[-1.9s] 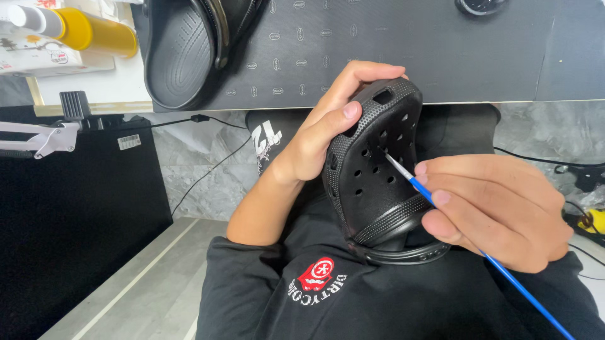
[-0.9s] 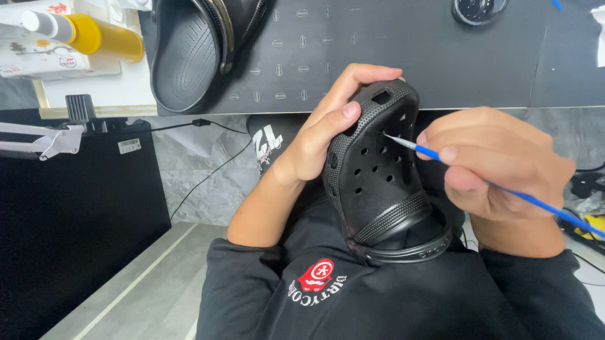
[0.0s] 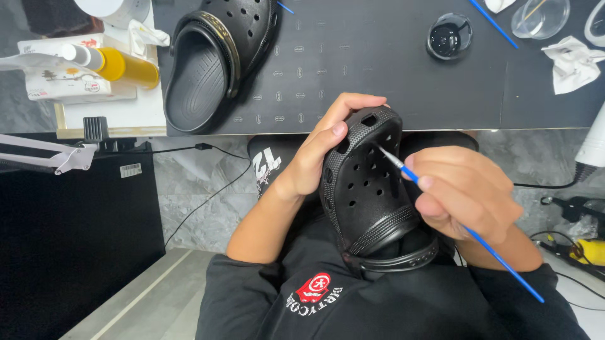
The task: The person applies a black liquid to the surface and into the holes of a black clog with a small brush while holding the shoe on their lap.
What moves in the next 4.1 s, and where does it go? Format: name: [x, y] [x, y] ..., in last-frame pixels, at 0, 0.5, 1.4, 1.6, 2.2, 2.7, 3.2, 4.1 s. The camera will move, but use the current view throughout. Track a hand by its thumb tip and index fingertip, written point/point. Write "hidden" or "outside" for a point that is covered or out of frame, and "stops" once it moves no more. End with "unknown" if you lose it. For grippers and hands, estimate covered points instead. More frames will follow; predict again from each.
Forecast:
small blue paintbrush: [463, 227] [459, 222] [468, 225] [441, 244] [435, 248] [433, 241] [421, 254] [453, 237]
right hand: [400, 199]/[416, 173] [400, 200]/[419, 173] [413, 195]/[432, 174] [387, 221]/[410, 193] [387, 235]/[406, 207] [381, 233]/[398, 203] [375, 242]/[391, 211] [396, 230]/[407, 199]

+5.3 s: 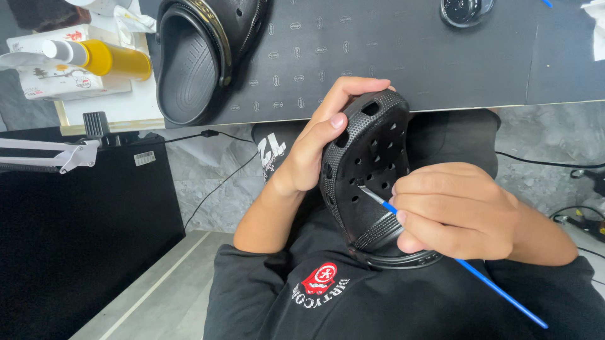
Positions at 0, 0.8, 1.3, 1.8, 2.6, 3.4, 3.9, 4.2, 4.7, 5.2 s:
small blue paintbrush: [454, 257] [477, 250] [464, 238] [471, 249] [467, 244] [473, 249] [455, 238] [464, 248] [460, 259] [469, 253]
right hand: [398, 246]/[411, 210] [405, 240]/[413, 203] [408, 216]/[425, 189] [414, 222]/[430, 195] [406, 219]/[427, 193] [408, 224]/[428, 195] [400, 226]/[419, 197] [397, 230]/[418, 202] [398, 238]/[418, 209] [405, 236]/[424, 207]

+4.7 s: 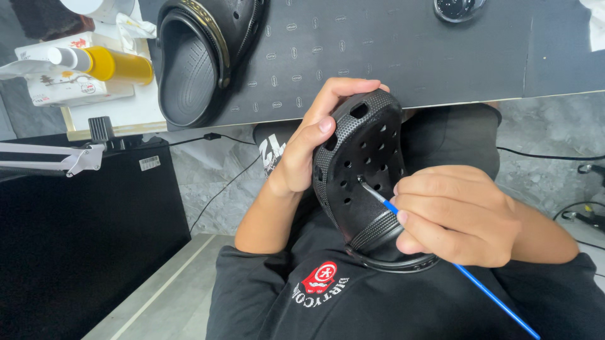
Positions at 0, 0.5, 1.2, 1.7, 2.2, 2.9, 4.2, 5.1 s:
small blue paintbrush: [452, 262] [462, 256] [445, 261] [472, 264] [526, 229] [513, 217] [470, 238] [462, 264]
left hand: [328, 120]/[371, 94] [328, 119]/[370, 95] [326, 117]/[368, 94] [328, 119]/[370, 95] [322, 119]/[370, 96] [314, 117]/[366, 97] [322, 119]/[371, 98] [325, 114]/[370, 92]
right hand: [391, 240]/[410, 212] [398, 239]/[416, 209] [390, 244]/[412, 216] [410, 244]/[428, 212] [481, 218]/[478, 185] [456, 212]/[455, 177] [417, 219]/[435, 189] [406, 250]/[421, 212]

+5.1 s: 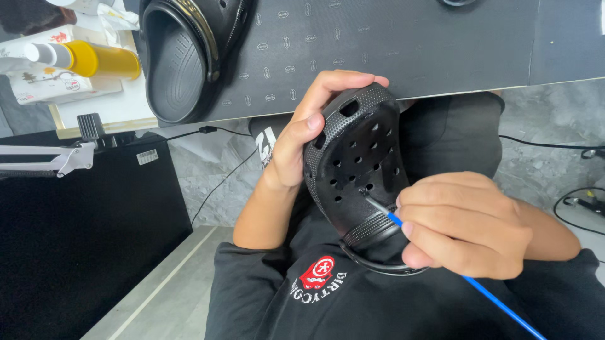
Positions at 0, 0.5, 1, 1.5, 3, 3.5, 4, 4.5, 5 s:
small blue paintbrush: [459, 273] [478, 258] [496, 263] [510, 258] [496, 256] [493, 267] [505, 273] [513, 242] [489, 243]
left hand: [317, 115]/[364, 89] [315, 117]/[365, 91] [312, 120]/[364, 95] [312, 120]/[364, 95] [303, 122]/[355, 102] [299, 124]/[351, 103] [298, 123]/[350, 101] [302, 122]/[354, 98] [309, 120]/[361, 94]
right hand: [401, 257]/[417, 217] [411, 249]/[425, 207] [435, 256]/[435, 212] [446, 252]/[447, 211] [442, 248]/[443, 205] [454, 260]/[449, 218] [456, 267]/[451, 222] [453, 234]/[457, 200] [423, 236]/[431, 198]

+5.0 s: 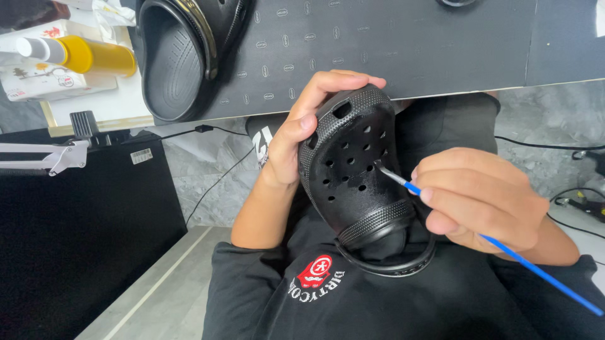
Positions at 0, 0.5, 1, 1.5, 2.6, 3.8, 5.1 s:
black clog with black strap: [357, 177] [358, 177] [360, 177] [359, 176] hidden [359, 176] [363, 165]
small blue paintbrush: [488, 239] [496, 144] [499, 150] [505, 232] [493, 206] [495, 196] [490, 199]
right hand: [422, 232]/[429, 194] [463, 153]/[440, 149] [468, 155]/[448, 147] [447, 232]/[443, 193] [431, 212]/[426, 188] [428, 211]/[422, 179] [405, 192]/[415, 173]

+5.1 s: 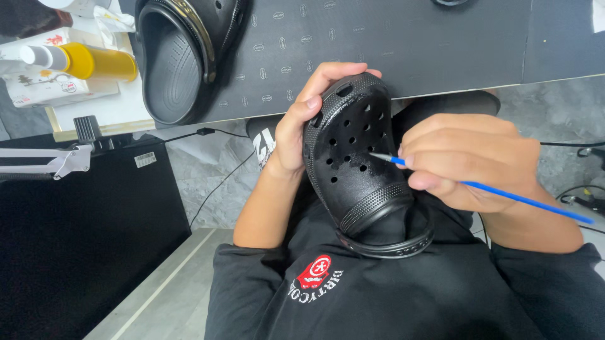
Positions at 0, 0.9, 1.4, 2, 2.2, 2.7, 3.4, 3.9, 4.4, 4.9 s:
small blue paintbrush: [481, 187] [488, 189] [471, 216] [440, 235] [477, 227] [462, 231] [426, 235] [413, 244] [419, 252] [424, 254]
left hand: [314, 98]/[359, 75] [315, 108]/[363, 81] [320, 111]/[366, 82] [317, 117]/[364, 86] [318, 117]/[365, 86] [323, 116]/[365, 83] [323, 114]/[367, 82] [325, 112]/[368, 80] stops
right hand: [399, 182]/[409, 164] [427, 155]/[440, 133] [415, 173]/[431, 153] [399, 207]/[417, 176] [418, 186]/[440, 162] [394, 214]/[411, 172] [385, 219]/[401, 184] [364, 234]/[380, 194] [373, 242]/[385, 204] [364, 244]/[374, 203]

